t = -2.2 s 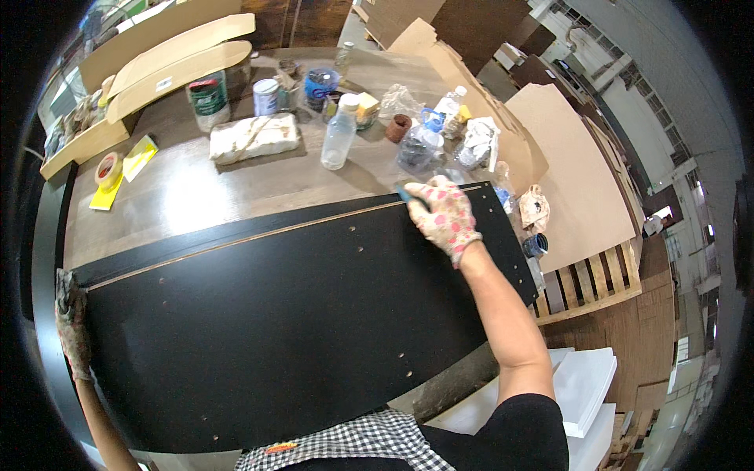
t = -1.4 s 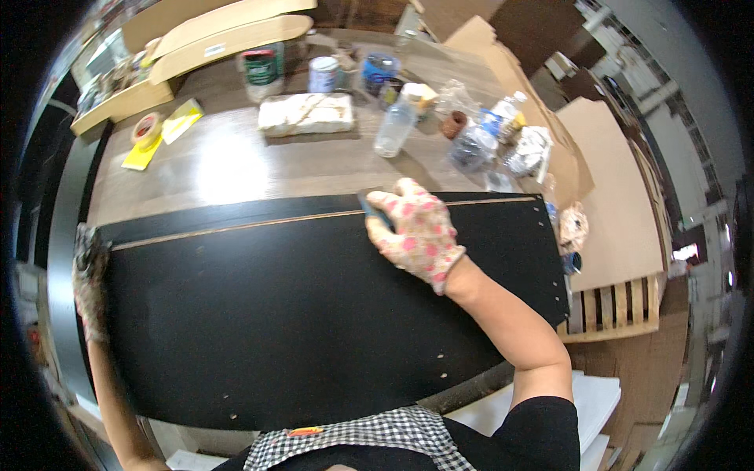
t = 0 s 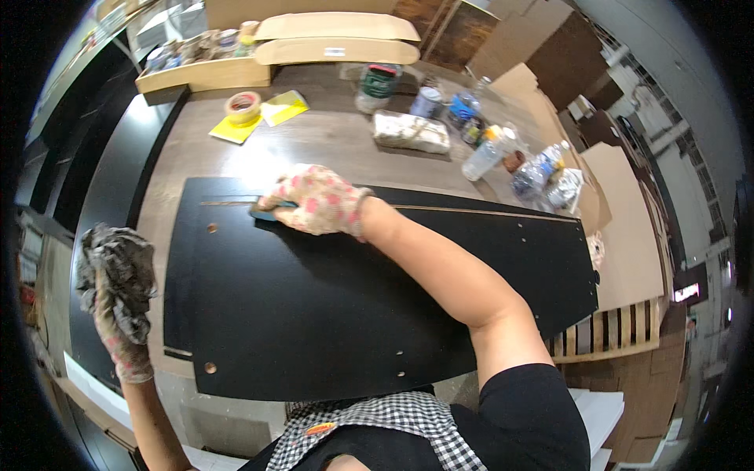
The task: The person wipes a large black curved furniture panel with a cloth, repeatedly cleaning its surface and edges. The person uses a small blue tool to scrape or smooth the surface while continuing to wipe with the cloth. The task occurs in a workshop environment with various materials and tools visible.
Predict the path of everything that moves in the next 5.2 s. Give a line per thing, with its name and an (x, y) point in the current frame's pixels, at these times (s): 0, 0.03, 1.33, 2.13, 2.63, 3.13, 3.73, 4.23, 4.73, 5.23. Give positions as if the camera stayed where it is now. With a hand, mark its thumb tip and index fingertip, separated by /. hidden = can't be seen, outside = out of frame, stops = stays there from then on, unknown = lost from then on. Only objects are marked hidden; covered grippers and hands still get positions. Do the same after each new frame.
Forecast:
grey crumpled cloth: (120, 273) (119, 269) (509, 246) (570, 223) (265, 183) (341, 247) (354, 233) (495, 214) (580, 294) (167, 308)
small blue scraper: (266, 212) (288, 213) (564, 221) (585, 249) (596, 254) (597, 251) (595, 247) (607, 258) (615, 286) (483, 229)
left hand: (103, 279)/(110, 257) (99, 281)/(106, 256) (500, 261)/(505, 228) (553, 237)/(557, 215) (271, 189)/(264, 174) (295, 270)/(301, 228) (364, 272)/(355, 227) (489, 247)/(486, 212) (558, 326)/(573, 301) (189, 336)/(163, 306)
right hand: (271, 217)/(254, 208) (301, 217)/(282, 208) (579, 223)/(574, 215) (593, 257)/(596, 245) (600, 255)/(606, 248) (599, 248)/(607, 242) (597, 247)/(597, 239) (610, 266)/(616, 258) (621, 297)/(622, 285) (499, 247)/(489, 221)

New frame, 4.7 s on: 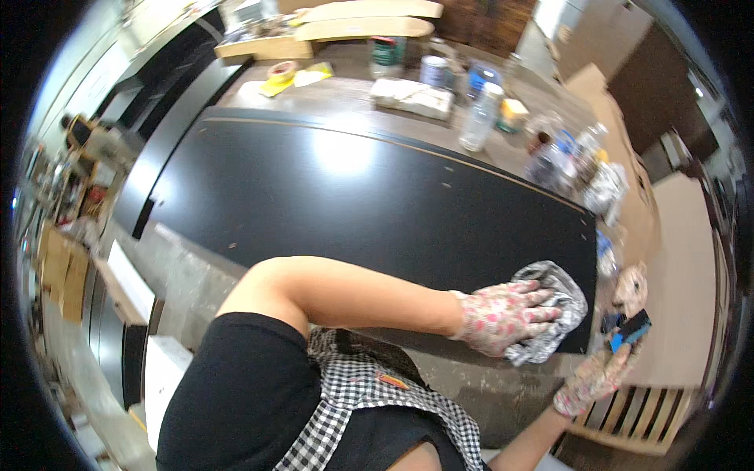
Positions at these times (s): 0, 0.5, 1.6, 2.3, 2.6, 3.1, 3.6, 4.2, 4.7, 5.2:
grey crumpled cloth: (550, 309) (175, 175) (136, 191) (173, 176) (188, 171) (132, 210) (218, 163) (205, 173) stops
small blue scraper: (629, 331) (334, 136) (180, 172) (222, 176) (211, 200) (265, 190) (324, 227) (345, 242) stops
left hand: (507, 348)/(545, 321) (173, 196)/(167, 174) (127, 191)/(131, 174) (211, 121)/(225, 108) (176, 191)/(179, 171) (120, 222)/(119, 207) (209, 208)/(207, 161) (243, 281)/(255, 264) (240, 289)/(254, 277) (225, 318)/(241, 313)
right hand: (628, 349)/(639, 334) (347, 152)/(337, 124) (177, 185)/(175, 165) (222, 194)/(237, 176) (216, 215)/(220, 191) (266, 205)/(277, 170) (330, 209)/(339, 201) (411, 239)/(430, 213) (226, 307)/(230, 301) (237, 295)/(231, 280)

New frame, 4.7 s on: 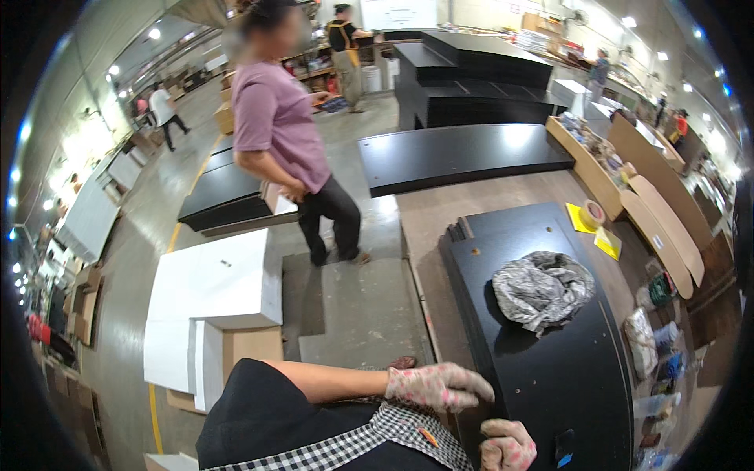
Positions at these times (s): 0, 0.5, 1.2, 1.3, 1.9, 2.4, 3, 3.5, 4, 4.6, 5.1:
left hand: (473, 402)/(484, 398) (412, 381)/(427, 391) (334, 388)/(347, 395) (332, 394)/(344, 400) (340, 416)/(348, 414) (347, 411)/(362, 415) (353, 395)/(371, 402) (333, 364)/(345, 359) (249, 398)/(251, 399) (255, 394)/(257, 392) (258, 385)/(259, 380)
right hand: (487, 440)/(490, 434) (438, 374)/(444, 357) (363, 420)/(369, 408) (362, 423)/(369, 410) (370, 434)/(370, 415) (361, 424)/(370, 411) (371, 414)/(372, 402) (408, 409)/(402, 400) (435, 451)/(427, 448) (424, 445)/(420, 445) (410, 465)/(408, 463)

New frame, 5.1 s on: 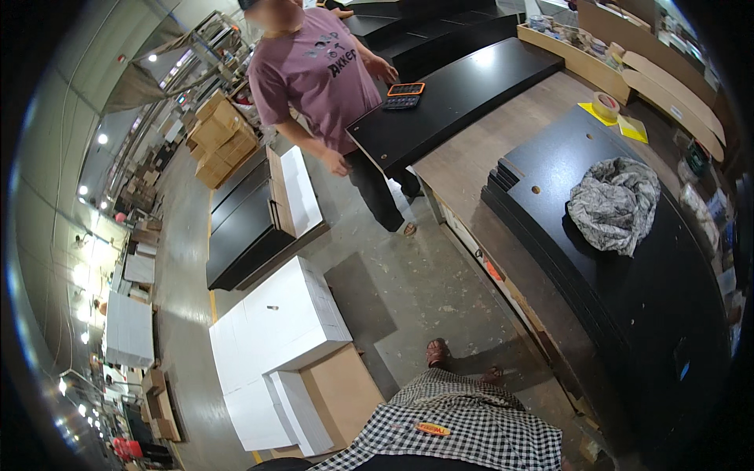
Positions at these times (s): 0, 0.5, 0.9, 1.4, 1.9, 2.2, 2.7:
black waist bag with straps: hidden (484, 370) (311, 223) (356, 146) (372, 110) (393, 116) (413, 137)
left hand: (358, 417)/(357, 411) (383, 342)/(392, 333) (333, 268)/(386, 277) (331, 177)/(371, 168) (350, 161)/(372, 160) (343, 187)/(361, 187) (335, 198)/(350, 199)
right hand: (535, 431)/(532, 430) (502, 382)/(499, 383) (317, 214)/(346, 218) (320, 92)/(332, 99) (390, 73)/(397, 79) (435, 98)/(440, 102) (463, 92)/(470, 81)

